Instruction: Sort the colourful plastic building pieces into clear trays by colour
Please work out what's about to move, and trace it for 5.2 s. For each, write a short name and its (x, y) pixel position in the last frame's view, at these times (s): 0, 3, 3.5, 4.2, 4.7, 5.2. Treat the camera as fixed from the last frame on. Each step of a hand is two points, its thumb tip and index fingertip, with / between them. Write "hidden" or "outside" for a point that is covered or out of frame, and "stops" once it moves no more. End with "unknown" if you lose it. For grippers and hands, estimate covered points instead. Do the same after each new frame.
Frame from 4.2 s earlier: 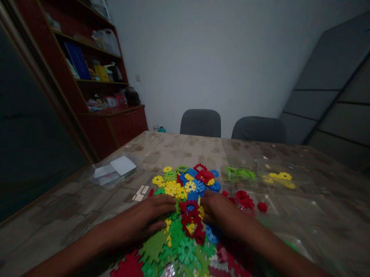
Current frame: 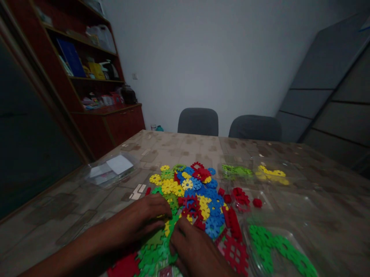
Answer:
green flower gear: hidden hidden hidden (185, 247) (180, 238) hidden
small red cube: hidden (238, 172) (252, 191) stops
left hand: (167, 223)/(174, 224) (242, 179)/(244, 176) (182, 176)/(187, 176) (160, 195)/(166, 195) (160, 192)/(166, 193) (161, 197)/(168, 201)

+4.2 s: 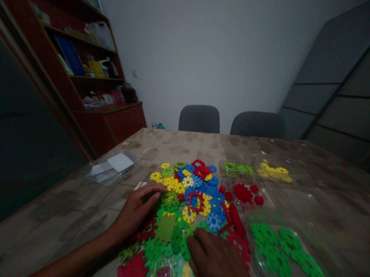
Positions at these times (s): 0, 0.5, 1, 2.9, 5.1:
green flower gear: (186, 243) (181, 235) hidden hidden hidden
left hand: (161, 193)/(167, 192) (161, 189)/(167, 191) (161, 194)/(169, 198) (160, 212)/(170, 212) (168, 218)/(179, 210)
right hand: (197, 251)/(191, 247) (191, 252)/(185, 247) (187, 244)/(184, 246) unknown

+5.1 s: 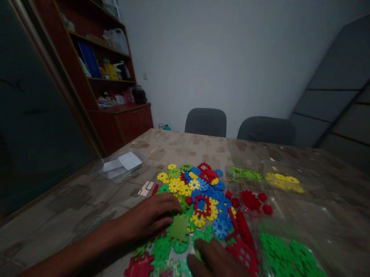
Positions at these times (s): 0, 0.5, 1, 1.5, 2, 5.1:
lime green square plate: (179, 228) (179, 228) (179, 228) (179, 228) (172, 245) (237, 173)
lime green lattice piece: hidden (180, 204) (178, 230) (178, 234) (174, 240) hidden
red toothed square frame: (158, 227) (158, 227) (158, 227) (158, 227) (158, 227) (183, 221)
left hand: (174, 220)/(185, 213) (175, 210)/(184, 208) (176, 217)/(184, 217) (170, 204)/(177, 202) (168, 204)/(175, 203) (177, 223)/(175, 221)

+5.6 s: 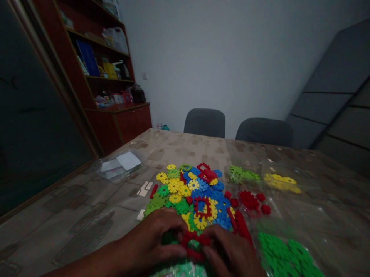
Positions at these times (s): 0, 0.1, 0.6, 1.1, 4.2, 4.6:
red toothed square frame: (195, 246) (202, 228) (201, 207) (200, 221) hidden hidden
red toothed square frame: (202, 207) (202, 207) (200, 206) (200, 219) hidden hidden
bunch of green flower gears: hidden hidden hidden hidden (187, 240) (185, 247)
left hand: (186, 250)/(185, 241) (182, 232)/(183, 229) (174, 209)/(178, 212) (174, 209)/(178, 213) (174, 219)/(175, 225) (157, 262)/(169, 245)

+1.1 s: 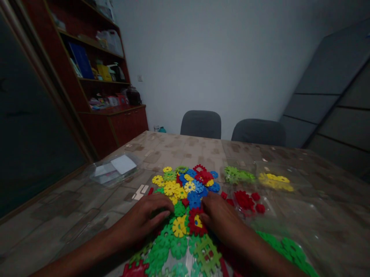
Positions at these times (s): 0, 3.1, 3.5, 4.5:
bunch of green flower gears: hidden (184, 243) (182, 250) hidden
left hand: (170, 212)/(174, 216) (170, 222)/(172, 228) (153, 267)/(166, 249) (162, 215)/(169, 216)
right hand: (203, 215)/(202, 213) (192, 251)/(188, 254) (191, 266)/(181, 251) (168, 264)/(161, 248)

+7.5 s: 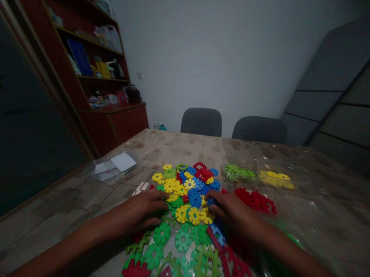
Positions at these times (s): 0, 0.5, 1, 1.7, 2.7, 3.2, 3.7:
bunch of blue flower gears: (210, 203) (194, 203) (194, 203) (193, 204) (303, 193) (289, 204) (289, 204)
left hand: (158, 222)/(168, 213) (156, 223)/(169, 214) (157, 221)/(169, 213) (157, 221)/(169, 213) (157, 218)/(168, 211) (166, 209)/(176, 207) (195, 209)/(202, 207)
right hand: (210, 209)/(208, 211) (199, 210)/(194, 208) unknown

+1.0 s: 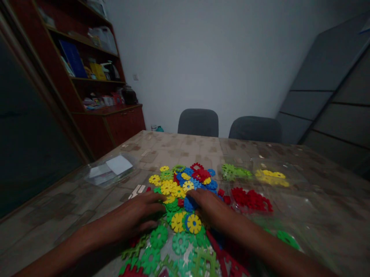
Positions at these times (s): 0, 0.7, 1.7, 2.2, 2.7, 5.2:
bunch of blue flower gears: (191, 204) (191, 205) (297, 190) (284, 202) stops
blue flower gear: hidden hidden (190, 204) (190, 204) (192, 207) (288, 203)
blue flower gear: hidden hidden (219, 230) (219, 230) (219, 230) (288, 205)
left hand: (154, 224)/(166, 216) (154, 224)/(166, 215) (154, 222)/(165, 214) (162, 211)/(173, 209) (192, 210)/(199, 209) (160, 202)/(167, 204)

